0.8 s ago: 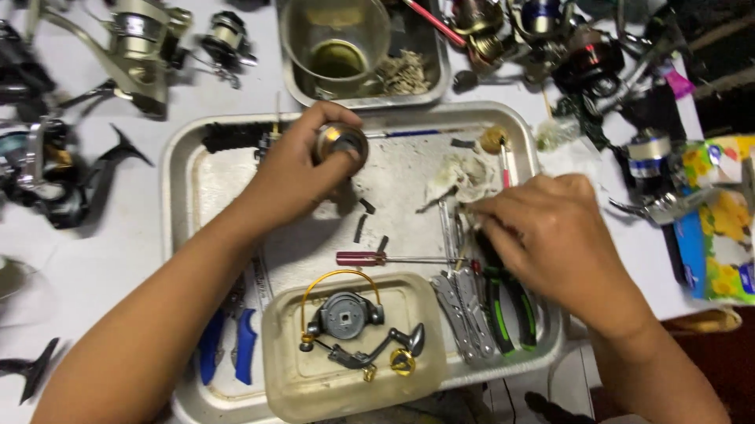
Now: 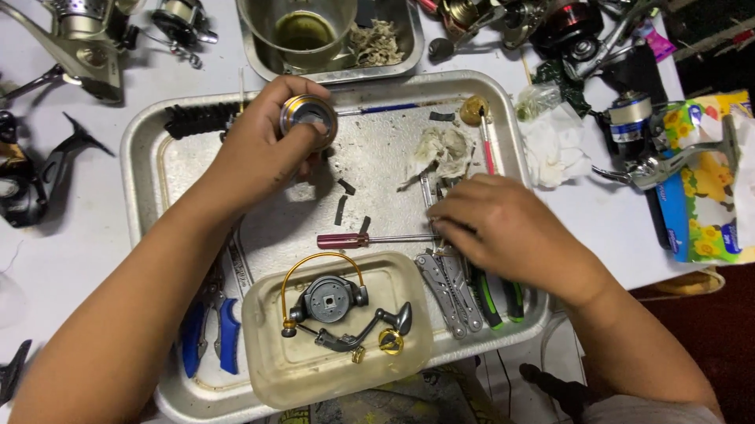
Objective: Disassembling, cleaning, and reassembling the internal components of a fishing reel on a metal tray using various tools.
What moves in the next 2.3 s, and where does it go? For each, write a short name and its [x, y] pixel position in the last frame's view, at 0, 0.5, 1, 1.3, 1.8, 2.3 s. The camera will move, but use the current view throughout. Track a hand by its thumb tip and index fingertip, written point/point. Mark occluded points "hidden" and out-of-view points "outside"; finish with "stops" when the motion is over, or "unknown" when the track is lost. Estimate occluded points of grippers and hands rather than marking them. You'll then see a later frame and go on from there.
screwdriver with translucent red handle: [372, 239] [376, 228] outside [448, 70] [438, 101] [430, 83]
right hand: [434, 231]/[426, 221] [412, 234]/[410, 234] [426, 55]/[438, 41] [365, 102]/[378, 85] [353, 115]/[375, 104] [353, 112]/[367, 97]

